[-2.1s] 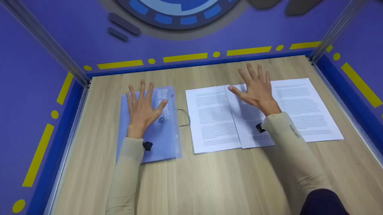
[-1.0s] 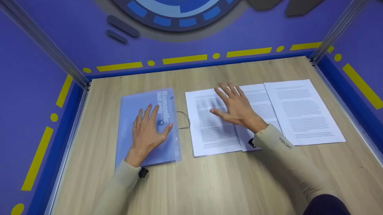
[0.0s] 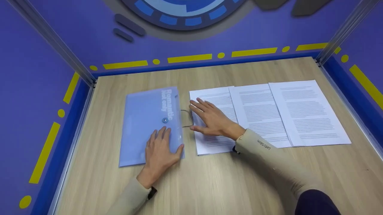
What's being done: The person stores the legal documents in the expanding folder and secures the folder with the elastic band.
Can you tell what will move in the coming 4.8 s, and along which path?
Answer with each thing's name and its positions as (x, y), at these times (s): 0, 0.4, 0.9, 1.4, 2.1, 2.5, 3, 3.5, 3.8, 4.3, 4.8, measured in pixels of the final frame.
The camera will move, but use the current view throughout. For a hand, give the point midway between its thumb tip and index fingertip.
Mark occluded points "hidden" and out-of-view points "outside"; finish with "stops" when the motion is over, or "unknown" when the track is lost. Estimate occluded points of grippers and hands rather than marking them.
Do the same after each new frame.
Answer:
left hand: (178, 139) (180, 142) (180, 143) (179, 143) (176, 141) (173, 140) (164, 136) (155, 135) (152, 133) (144, 129) (137, 128)
right hand: (192, 118) (185, 125) (182, 129) stops

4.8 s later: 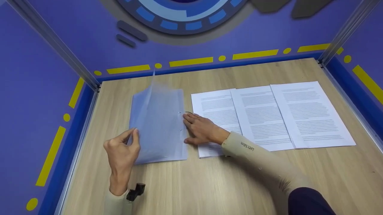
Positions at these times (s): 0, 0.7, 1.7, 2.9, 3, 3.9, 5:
left hand: (139, 131) (141, 133) (146, 133) stops

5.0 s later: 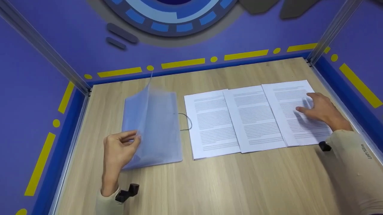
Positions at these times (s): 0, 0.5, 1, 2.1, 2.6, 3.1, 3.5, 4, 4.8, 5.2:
stack of printed white pages: (302, 112) (302, 112) (302, 112) (301, 111) (300, 111) (300, 110) (297, 106) (285, 98) (256, 91) (245, 95)
right hand: (304, 104) (314, 107) (318, 109) (317, 110) (323, 108) (326, 107) (319, 105) (307, 99) (282, 92) (270, 92)

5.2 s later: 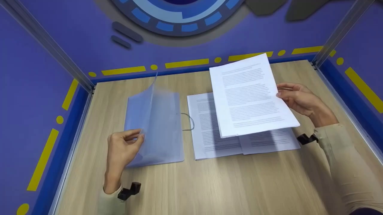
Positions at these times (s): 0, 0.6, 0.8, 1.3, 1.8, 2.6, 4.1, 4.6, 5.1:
stack of printed white pages: (249, 96) (229, 100) (221, 100) (206, 103) (194, 106) (185, 109) (164, 117) (159, 119) (157, 120)
right hand: (275, 94) (254, 95) (247, 94) (233, 96) (220, 98) (210, 100) (185, 110) (178, 112) (175, 114)

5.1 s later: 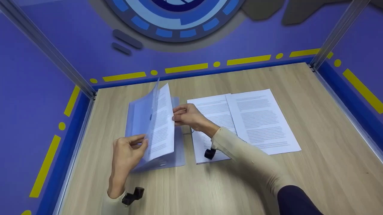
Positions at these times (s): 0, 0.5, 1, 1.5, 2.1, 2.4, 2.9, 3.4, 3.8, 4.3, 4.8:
right hand: (175, 118) (172, 116) (168, 118) (163, 122) (162, 122) (165, 120) (172, 119) (188, 116) (205, 113) (223, 113) (238, 113)

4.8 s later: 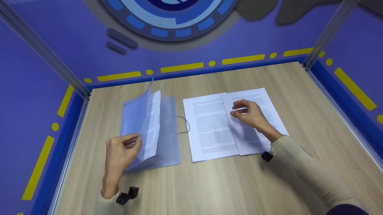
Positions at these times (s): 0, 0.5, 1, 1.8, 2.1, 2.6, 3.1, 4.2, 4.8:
right hand: (234, 111) (244, 111) (253, 110) (272, 112) (275, 114) stops

